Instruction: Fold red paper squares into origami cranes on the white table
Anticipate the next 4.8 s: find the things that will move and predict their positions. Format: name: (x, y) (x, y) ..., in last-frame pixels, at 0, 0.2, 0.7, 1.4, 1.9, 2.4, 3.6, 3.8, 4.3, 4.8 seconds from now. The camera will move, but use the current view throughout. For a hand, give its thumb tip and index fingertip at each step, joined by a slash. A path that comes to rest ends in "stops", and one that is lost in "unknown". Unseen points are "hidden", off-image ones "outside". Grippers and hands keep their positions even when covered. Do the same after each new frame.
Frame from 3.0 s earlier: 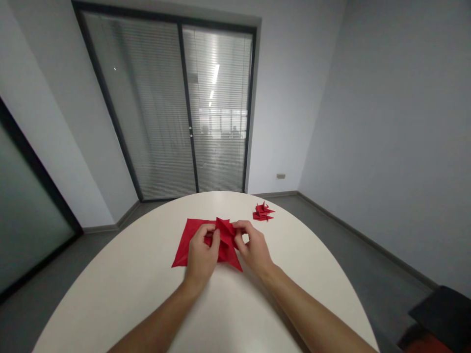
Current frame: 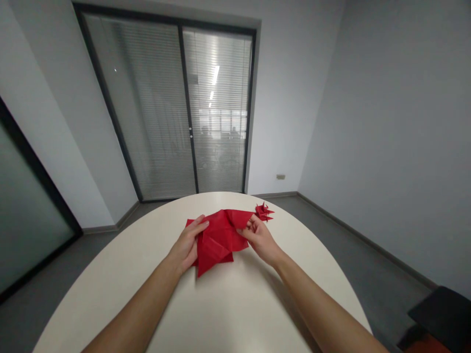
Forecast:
red origami paper (crane / creased square): (221, 236) (218, 235) (219, 234) (216, 231) (219, 216) (209, 236) (220, 245) stops
red origami crane: (262, 216) (262, 216) (262, 216) (262, 216) (262, 216) (262, 216) (247, 228) (251, 228) (253, 228) (254, 218)
left hand: (212, 223)/(211, 214) (210, 221)/(209, 211) (206, 217)/(205, 211) (195, 209)/(196, 210) (194, 212)/(195, 208) (191, 220)/(190, 232) (214, 242)/(218, 240) (223, 256)/(225, 247) (214, 241)/(221, 237) (226, 257)/(231, 250)
right hand: (237, 230)/(238, 220) (237, 226)/(233, 220) (239, 221)/(234, 220) (240, 229)/(236, 228) (248, 220)/(245, 213) (264, 229)/(263, 216) (253, 231)/(253, 232) (251, 231)/(254, 229) (255, 230)/(256, 232) (259, 217)/(255, 219)

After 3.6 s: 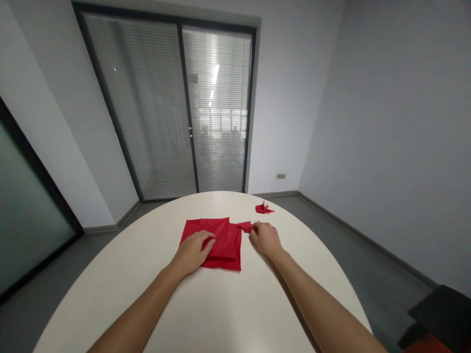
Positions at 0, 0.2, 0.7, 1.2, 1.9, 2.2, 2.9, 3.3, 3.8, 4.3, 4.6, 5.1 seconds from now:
red origami paper (crane / creased square): (219, 244) (220, 244) (220, 244) (217, 242) (211, 251) stops
red origami crane: (246, 227) (250, 227) (252, 227) (253, 216) (221, 230) (218, 232) (217, 227) (217, 229) (216, 229) (219, 227) stops
left hand: (214, 241)/(218, 239) (222, 255)/(225, 246) (213, 240)/(221, 236) (226, 256)/(231, 249) (228, 238)/(224, 226) (224, 236)/(222, 222) (229, 234)/(225, 223) (227, 235)/(224, 226) (221, 235)/(211, 220) (222, 232)/(214, 226) (226, 237)/(226, 230) (218, 229)/(219, 230)
right hand: (252, 230)/(252, 231) (251, 230)/(254, 228) (255, 229)/(256, 231) (258, 216)/(254, 218) (238, 225)/(234, 224) (235, 232)/(229, 231) (230, 235)/(230, 224) (229, 234)/(229, 224) (229, 236)/(227, 222) (232, 234)/(231, 220) (229, 239)/(228, 216) (232, 234)/(240, 207)

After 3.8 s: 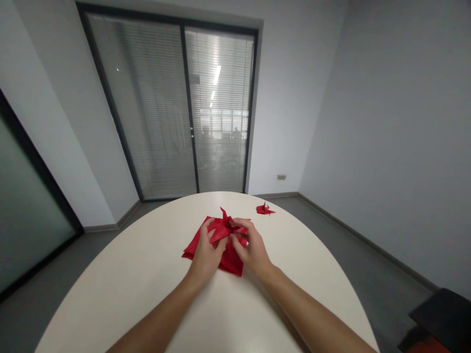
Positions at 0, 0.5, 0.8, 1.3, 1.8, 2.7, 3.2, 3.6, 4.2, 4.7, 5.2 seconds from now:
red origami crane: (227, 228) (230, 227) (233, 230) (231, 229) (231, 234) (225, 233) (225, 233) (221, 236) (226, 238) (228, 237) (225, 245)
left hand: (226, 235)/(215, 220) (227, 232)/(219, 226) (230, 237)/(230, 230) (223, 229)/(224, 230) (224, 235)/(227, 236) (223, 229)/(222, 236) (225, 232)/(223, 233) (216, 226)/(214, 228) (225, 230)/(225, 229) (225, 234)/(228, 236) (221, 231)/(225, 229)
right hand: (234, 236)/(232, 222) (237, 235)/(236, 221) (234, 239)/(234, 217) (237, 234)/(246, 208) (235, 224)/(236, 228) (230, 234)/(231, 221) (229, 234)/(231, 229) (230, 252)/(228, 250) (235, 235)/(232, 236) (241, 221)/(240, 228) (239, 225)/(234, 226)

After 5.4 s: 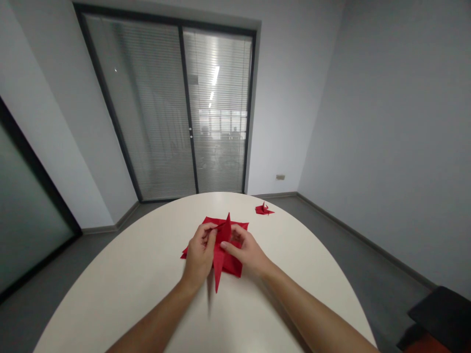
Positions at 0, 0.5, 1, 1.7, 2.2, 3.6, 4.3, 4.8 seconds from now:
red origami crane: (222, 244) (224, 236) (228, 230) (227, 235) (225, 234) (229, 231) (227, 235) (226, 228)
left hand: (215, 230)/(218, 228) (222, 231)/(215, 231) (232, 240)/(229, 235) (224, 234)/(223, 234) (218, 231)/(216, 231) (226, 234)/(221, 228) (222, 232)/(231, 230) (219, 232)/(218, 229)
right hand: (222, 243)/(220, 232) (229, 232)/(229, 227) (228, 234)/(229, 225) (227, 235)/(234, 225) (237, 224)/(236, 226) (230, 229)/(234, 229) (231, 232)/(235, 231) (244, 218)/(237, 218)

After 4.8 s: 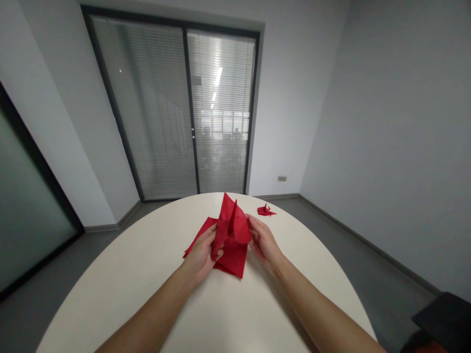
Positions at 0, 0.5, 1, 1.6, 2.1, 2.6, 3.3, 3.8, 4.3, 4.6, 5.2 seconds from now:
red origami crane: (230, 227) (226, 228) (222, 228) (225, 230) (225, 229) (226, 228) (227, 230) (228, 231) (228, 231) (233, 230) (245, 225)
left hand: (223, 231)/(222, 227) (218, 221)/(218, 221) (216, 222)/(216, 220) (214, 223)/(215, 221) (215, 222)/(217, 220) (215, 224)/(215, 227) (215, 224)/(214, 223) (219, 228)/(220, 230) (214, 227)/(214, 228) (215, 225)/(214, 225) (214, 223)/(213, 216)
right hand: (249, 217)/(241, 217) (242, 220)/(239, 219) (230, 235)/(240, 211) (244, 223)/(241, 218) (237, 227)/(240, 222) (246, 222)/(246, 224) (246, 220)/(248, 220) (246, 219)/(247, 221) (250, 216)/(252, 220) (252, 216)/(257, 221) (266, 214)/(268, 214)

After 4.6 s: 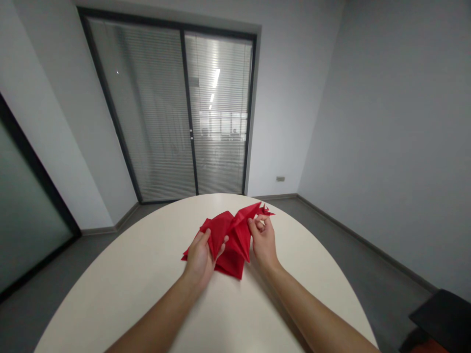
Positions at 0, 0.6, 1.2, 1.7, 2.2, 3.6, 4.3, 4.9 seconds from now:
red origami crane: (232, 232) (243, 228) (223, 229) (217, 245) (205, 235) stops
red origami crane: (266, 211) (266, 211) (266, 211) (266, 211) (252, 204) (229, 236) (229, 237) (228, 242)
left hand: (214, 228)/(213, 227) (213, 225)/(212, 218) (215, 230)/(205, 208) (219, 256)/(220, 240) (212, 246)/(209, 230) (230, 243)/(232, 241) (226, 240)/(227, 245) (224, 238)/(224, 238)
right hand: (250, 218)/(255, 223) (264, 216)/(266, 216) (245, 227)/(240, 223) (246, 234)/(244, 227) (253, 214)/(253, 205) (229, 240)/(229, 237) (229, 243)/(227, 247) (232, 247)/(234, 257)

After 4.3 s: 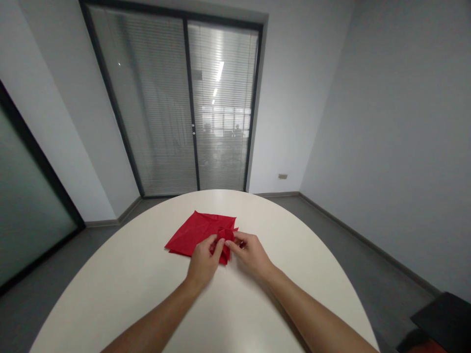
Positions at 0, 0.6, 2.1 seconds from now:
right hand: (227, 243)/(225, 246) (230, 247)/(232, 257) (234, 230)/(235, 237)

